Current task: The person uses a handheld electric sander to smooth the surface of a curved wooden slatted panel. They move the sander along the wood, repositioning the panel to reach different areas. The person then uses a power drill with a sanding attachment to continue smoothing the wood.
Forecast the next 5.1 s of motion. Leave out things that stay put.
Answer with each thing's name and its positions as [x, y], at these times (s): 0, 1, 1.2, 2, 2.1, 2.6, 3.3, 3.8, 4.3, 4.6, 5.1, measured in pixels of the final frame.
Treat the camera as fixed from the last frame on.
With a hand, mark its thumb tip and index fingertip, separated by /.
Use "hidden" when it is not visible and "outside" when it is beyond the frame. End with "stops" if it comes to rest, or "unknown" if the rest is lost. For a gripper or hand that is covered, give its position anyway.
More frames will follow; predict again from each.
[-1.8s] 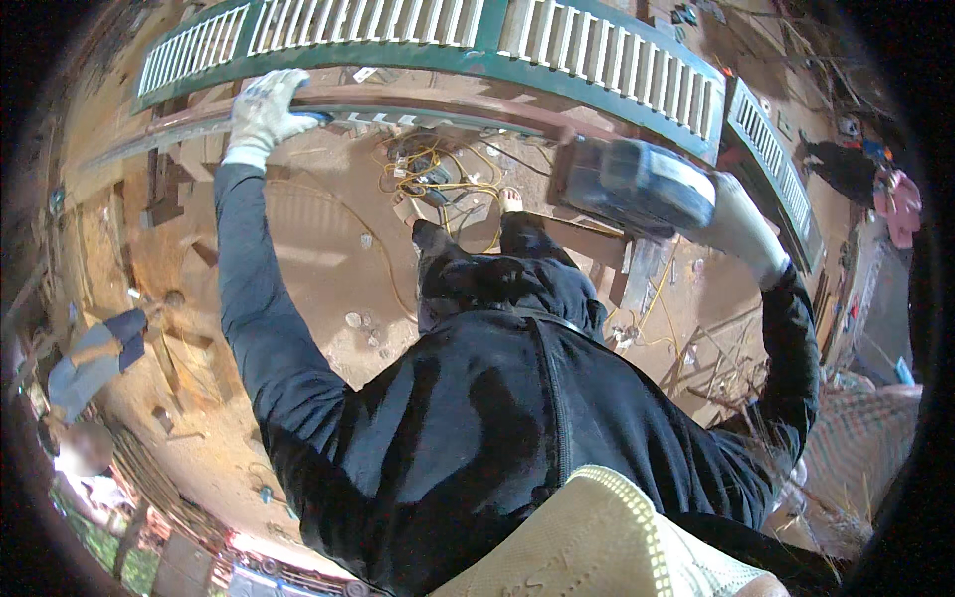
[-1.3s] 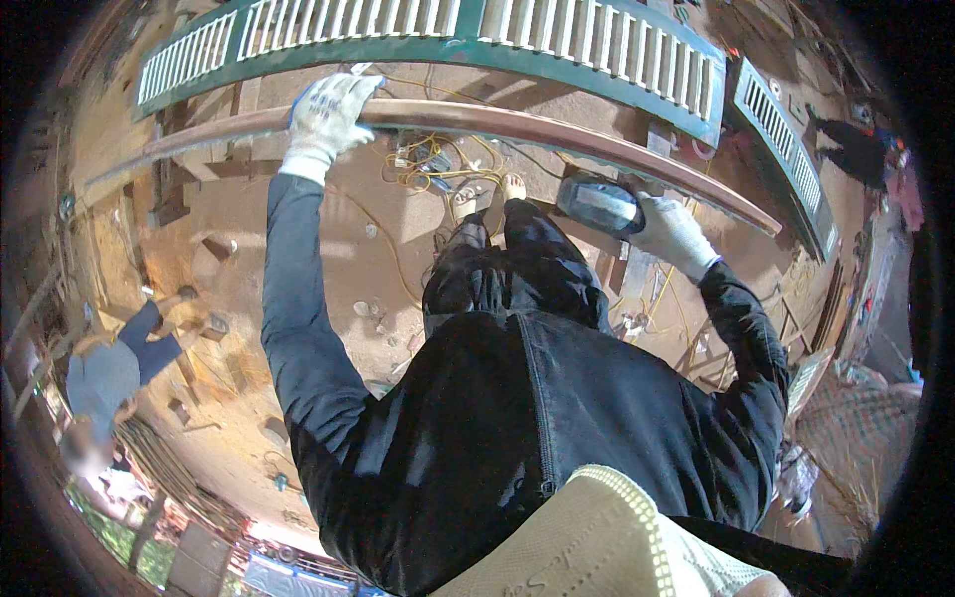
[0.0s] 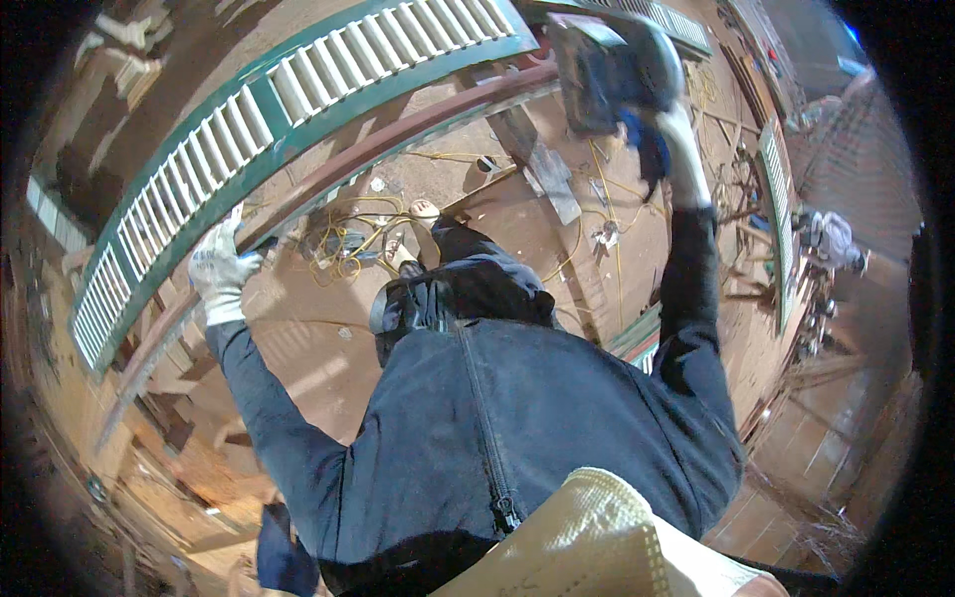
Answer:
blue electric sander: [612, 75] [631, 58] [638, 57] [574, 112] [576, 119] [580, 112] [630, 72] [616, 75] [631, 79] [646, 57] [623, 63]
slatted wooden panel with reddish-brown edge: [336, 176] [351, 170] [347, 168] [358, 175] [358, 176] [361, 168] [365, 167] [354, 166] stops
left hand: [256, 254]/[237, 220] [261, 247]/[246, 204] [294, 227]/[285, 169] [299, 230]/[314, 175] [298, 235]/[314, 179] [303, 232]/[319, 175] stops
right hand: [624, 110]/[619, 102] [633, 70]/[625, 66] [646, 69]/[633, 55] [565, 112]/[551, 115] [567, 124]/[557, 124] [563, 122]/[552, 118] [629, 64]/[622, 63] [607, 66]/[602, 65] [632, 73]/[623, 70] [644, 47]/[637, 48] [622, 53]/[613, 55]

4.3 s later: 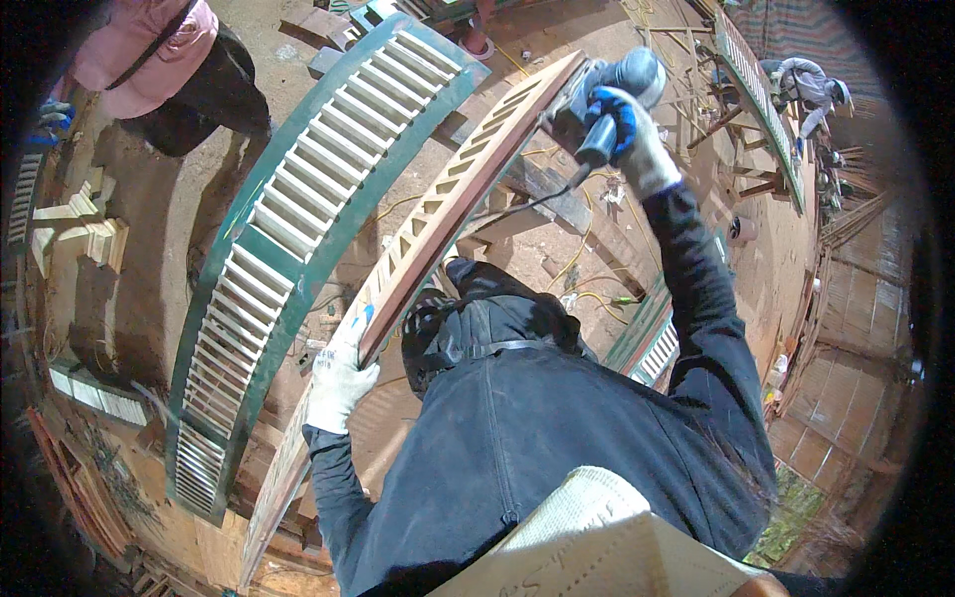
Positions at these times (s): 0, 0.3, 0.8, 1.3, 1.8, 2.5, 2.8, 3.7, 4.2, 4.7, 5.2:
blue electric sander: [606, 96] [615, 71] [597, 91] [593, 124] [555, 210] [548, 191] [530, 189] [534, 219] [467, 264] [410, 315] [420, 289]
slatted wooden panel with reddish-brown edge: [388, 287] [384, 289] [387, 290] [386, 277] [379, 258] [355, 275] [360, 283] [358, 337] [333, 368] [315, 380] [313, 371]
left hand: [372, 362]/[364, 310] [370, 364]/[361, 313] [370, 364]/[362, 312] [358, 359]/[345, 306] [353, 366]/[332, 319] [334, 370]/[305, 339] [346, 374]/[316, 334] [344, 375]/[318, 362] [325, 398]/[292, 394] [311, 413]/[277, 406] [302, 419]/[272, 411]
right hand: [605, 90]/[594, 88] [609, 59]/[602, 62] [592, 79]/[585, 85] [582, 137]/[574, 134] [548, 238]/[575, 213] [536, 211]/[568, 196] [528, 213]/[554, 190] [590, 203]/[524, 169] [516, 248]/[445, 225] [455, 295]/[401, 275] [467, 274]/[425, 244]

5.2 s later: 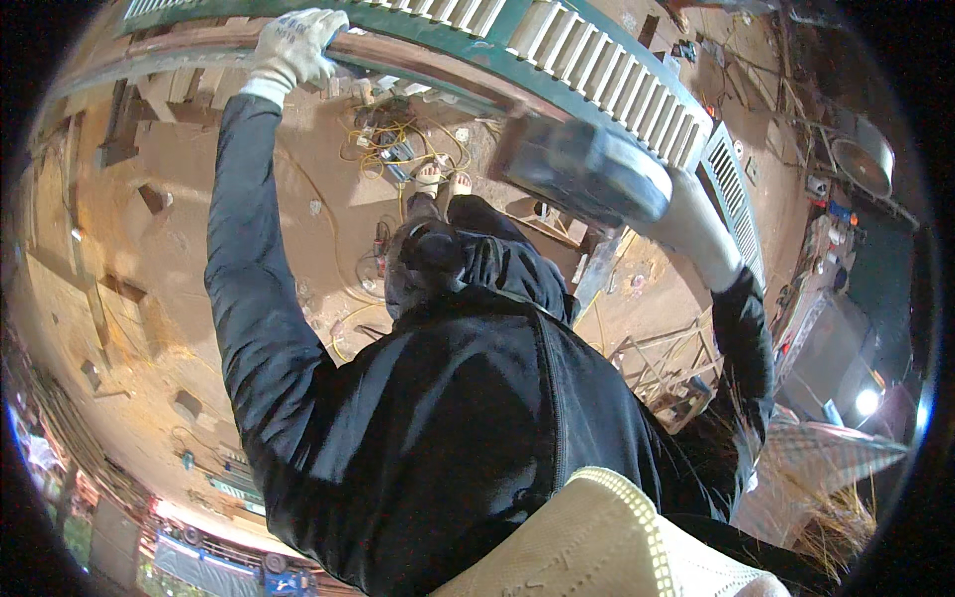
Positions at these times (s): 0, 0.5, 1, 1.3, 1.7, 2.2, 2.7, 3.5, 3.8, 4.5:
blue electric sander: [582, 169] [612, 201] [466, 104] [267, 59] [304, 66] [499, 132] [185, 60] [532, 238] [663, 257] [185, 39]
slatted wooden panel with reddish-brown edge: [395, 64] [388, 71] [299, 49] [264, 45] [330, 55] [322, 55] [379, 60] [362, 66] [340, 71] [382, 64]
left hand: [322, 60]/[338, 20] [323, 66]/[326, 31] [210, 52]/[218, 12] [222, 46]/[237, 10] [202, 48]/[216, 15] [194, 53]/[206, 15] [172, 45]/[187, 24] [174, 62]/[188, 26] [171, 67]/[187, 32] [180, 47]/[187, 27]
right hand: [622, 211]/[628, 169] [651, 247]/[662, 200] [507, 151]/[534, 100] [300, 74]/[325, 43] [349, 93]/[372, 68] [542, 172]/[563, 121] [226, 82]/[245, 58] [537, 280]/[559, 252] [637, 304]/[645, 293] [228, 65]/[248, 35]

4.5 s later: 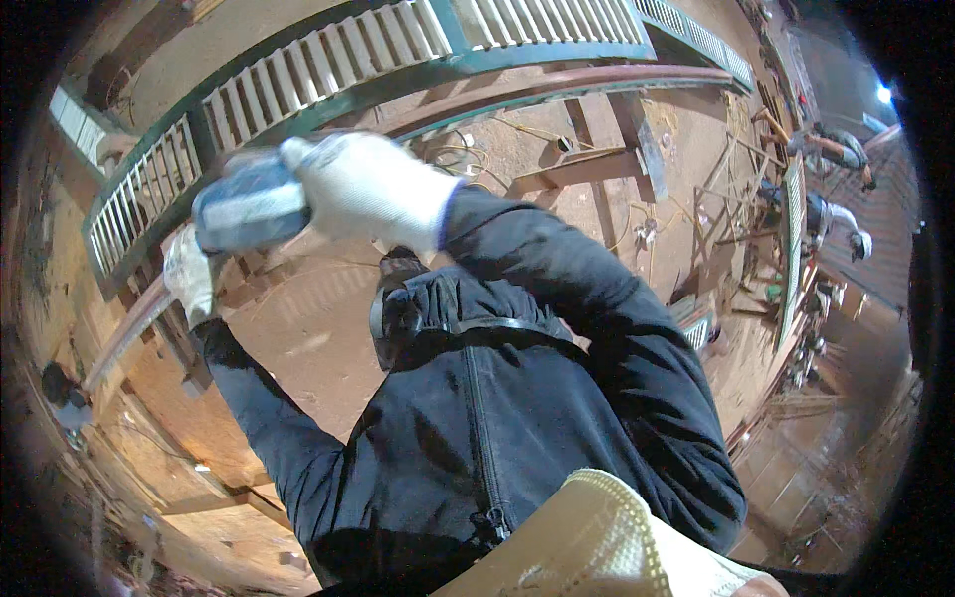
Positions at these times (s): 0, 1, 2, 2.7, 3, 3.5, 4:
blue electric sander: [254, 206] [585, 69] [141, 270] [126, 294] [178, 211] [119, 284] [291, 149]
slatted wooden panel with reddish-brown edge: [395, 128] [341, 157] [272, 205] [266, 209] [233, 226] [265, 208] [282, 198]
left hand: [204, 243]/[194, 224] [186, 282]/[163, 258] [143, 306]/[130, 291] [135, 297]/[125, 285] [150, 301]/[128, 283] [133, 300]/[128, 287] [146, 316]/[126, 298]
right hand: [327, 196]/[319, 163] [617, 100]/[614, 86] [162, 273]/[152, 248] [137, 291]/[121, 260] [190, 251]/[189, 195] [146, 292]/[128, 274] [298, 200]/[313, 158]

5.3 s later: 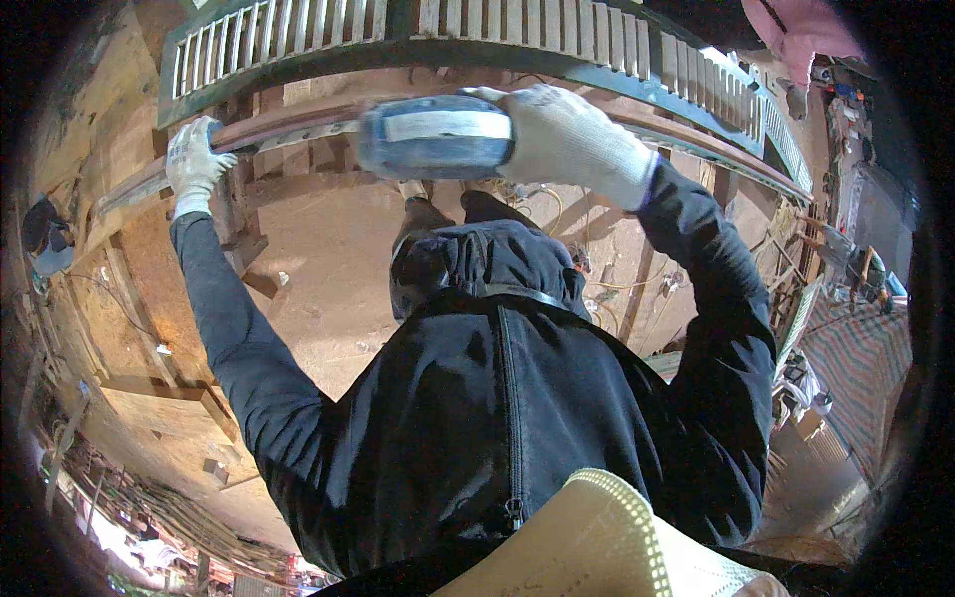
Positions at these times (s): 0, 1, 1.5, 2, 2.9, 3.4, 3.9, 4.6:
blue electric sander: [437, 139] [393, 135] [522, 132] [432, 126] [586, 155] [477, 188] [680, 189] [675, 176]
slatted wooden panel with reddish-brown edge: [500, 110] [499, 120] [447, 101] [451, 94] [487, 114] [499, 127] [507, 122] [500, 129]
left hand: [226, 158]/[211, 120] [223, 157]/[212, 115] [230, 147]/[218, 109] [226, 152]/[217, 116] [218, 160]/[216, 125] [214, 176]/[215, 143] [208, 175]/[207, 138] [206, 185]/[203, 143]
right hand: [505, 161]/[487, 113] [472, 149]/[463, 115] [580, 162]/[579, 122] [499, 144]/[498, 102] [634, 183]/[630, 146] [523, 200]/[522, 174] [707, 218]/[708, 173] [711, 201]/[703, 155]

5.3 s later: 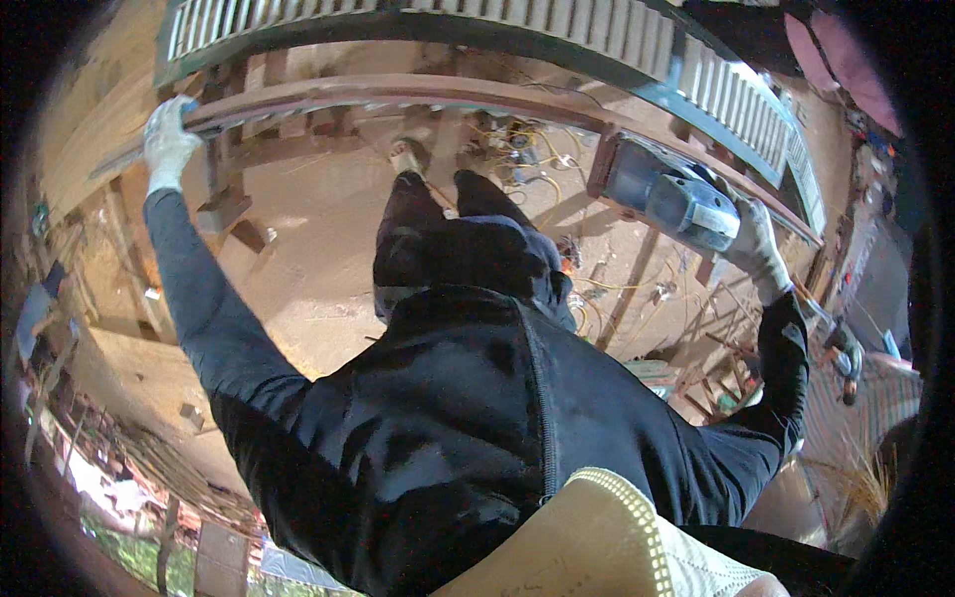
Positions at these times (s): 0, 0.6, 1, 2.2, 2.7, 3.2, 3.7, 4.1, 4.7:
blue electric sander: [667, 194] [622, 192] [96, 236] [184, 23] hidden [309, 11] outside [153, 120] [62, 176]
slatted wooden panel with reddish-brown edge: [500, 101] [423, 85] [441, 41] [344, 75] [366, 56] [391, 41] [372, 66] [248, 112] [205, 116]
left hand: [186, 134]/[189, 99] [152, 150]/[138, 100] unknown
right hand: [701, 234]/[709, 178] [686, 259]/[712, 170] [162, 387]/[178, 140] [209, 185]/[270, 134] [48, 267]/[42, 236] [308, 167]/[373, 104] [449, 89]/[493, 89] [159, 166]/[165, 111] [72, 195]/[73, 159]

